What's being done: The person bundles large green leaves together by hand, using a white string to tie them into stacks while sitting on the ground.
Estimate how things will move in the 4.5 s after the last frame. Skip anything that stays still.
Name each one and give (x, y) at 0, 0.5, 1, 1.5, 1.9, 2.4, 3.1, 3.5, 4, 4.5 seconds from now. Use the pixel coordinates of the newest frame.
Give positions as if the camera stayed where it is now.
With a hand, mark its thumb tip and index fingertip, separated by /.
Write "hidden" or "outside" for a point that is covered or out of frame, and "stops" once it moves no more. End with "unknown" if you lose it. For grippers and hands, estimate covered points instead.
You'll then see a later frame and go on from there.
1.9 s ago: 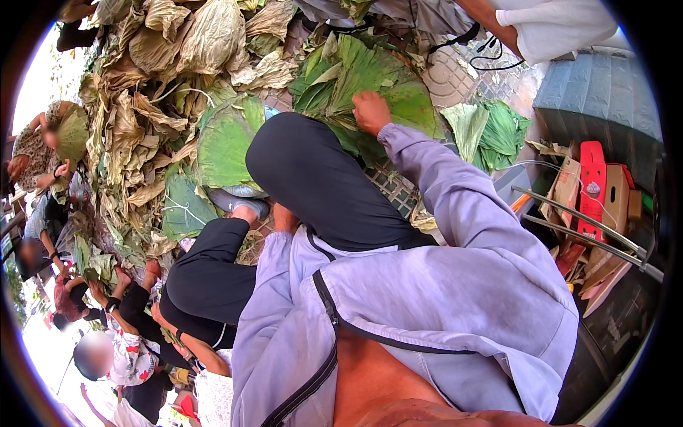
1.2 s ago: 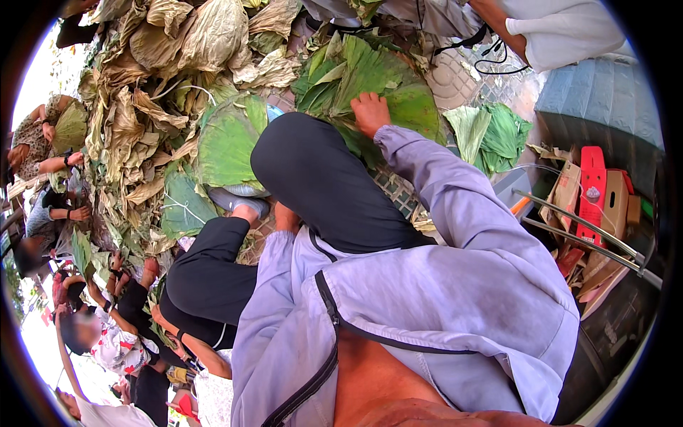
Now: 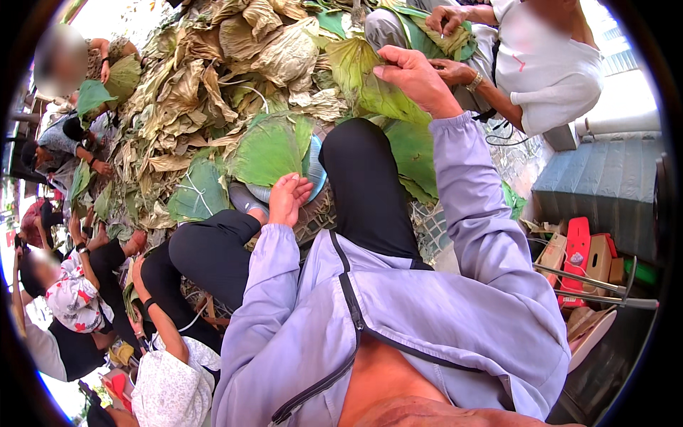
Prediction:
large torn green lotus leaf: (371, 83) (241, 141) (254, 158) (228, 151) (245, 144) (269, 109) (260, 128) (309, 71) (288, 58) (254, 67)
small green leaf scrap: hidden hidden hidden hidden hidden hidden hidden (211, 225) (281, 198) hidden
left hand: (295, 176)/(298, 175) (233, 183)/(255, 157) (262, 199)/(251, 174) (254, 200)/(240, 175) (256, 188)/(246, 169) (233, 185)/(241, 183) (255, 203)/(268, 216) (225, 218)/(240, 229) (291, 202)/(296, 207) (301, 110)/(300, 92)
right hand: (375, 75)/(376, 73) (281, 183)/(275, 178) (288, 187)/(277, 183) (282, 192)/(283, 185) (282, 178)/(278, 173) (308, 140)/(304, 138) (318, 110)/(321, 109) (362, 69)/(359, 70) (345, 50)/(342, 52) (302, 64)/(296, 62)

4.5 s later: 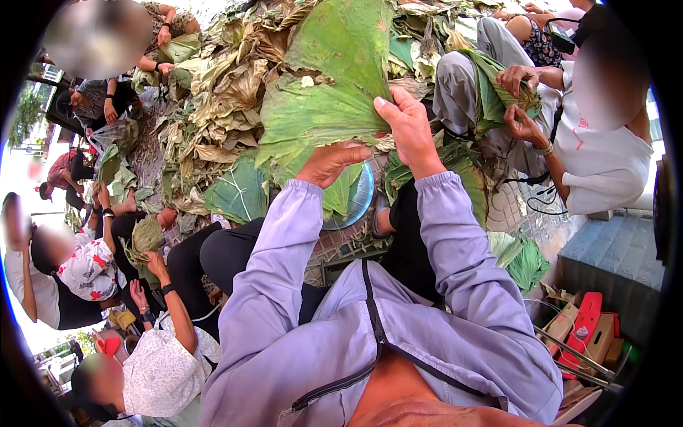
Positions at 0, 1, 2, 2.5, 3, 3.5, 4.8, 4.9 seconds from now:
large torn green lotus leaf: (326, 91) (317, 133) (275, 153) (254, 172) (261, 165) (266, 162) (291, 154) (295, 154)
left hand: (366, 148)/(367, 125) (312, 186)/(313, 169) (281, 200)/(269, 184) (272, 206)/(258, 192) (266, 213)/(258, 196) (262, 217)/(257, 197) (295, 176)/(291, 162) (298, 175)/(294, 162)
right hand: (377, 101)/(371, 97) (401, 82)/(398, 81) (383, 93)/(382, 99) (385, 95)/(385, 95) (365, 116)/(367, 108) (366, 118)/(365, 108) (384, 109)/(391, 96) (383, 110)/(390, 98)

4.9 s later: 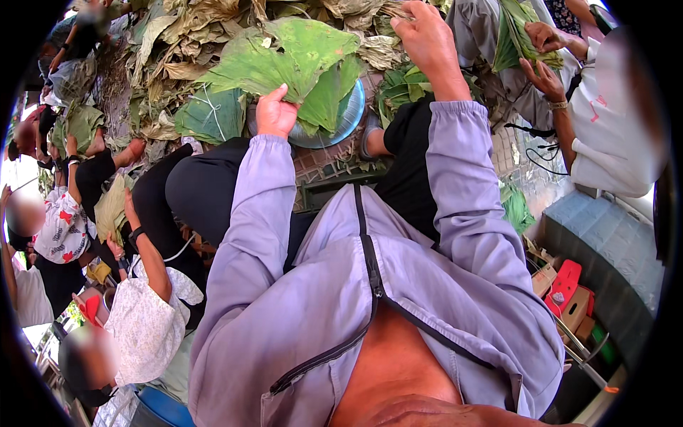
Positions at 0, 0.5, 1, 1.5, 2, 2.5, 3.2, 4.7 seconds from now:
large torn green lotus leaf: (285, 60) (311, 81) (312, 87) stops
green lotus leaf with brown edge: (493, 137) (493, 137) (493, 137) (493, 137) (493, 137) (493, 137) (469, 122) outside
left hand: (285, 85)/(281, 71) (304, 121)/(301, 120) (303, 129)/(300, 128) (291, 103)/(287, 98) (223, 84)/(225, 77) (257, 95)/(258, 89) (259, 104)/(259, 97) (218, 50)/(272, 35)
right hand: (401, 19)/(410, 9) (396, 30)/(393, 20) (383, 35)/(391, 22) (384, 22)/(393, 16) (420, 69)/(427, 59) (443, 115)/(447, 115) (413, 126)/(419, 116) (282, 71)/(264, 60)

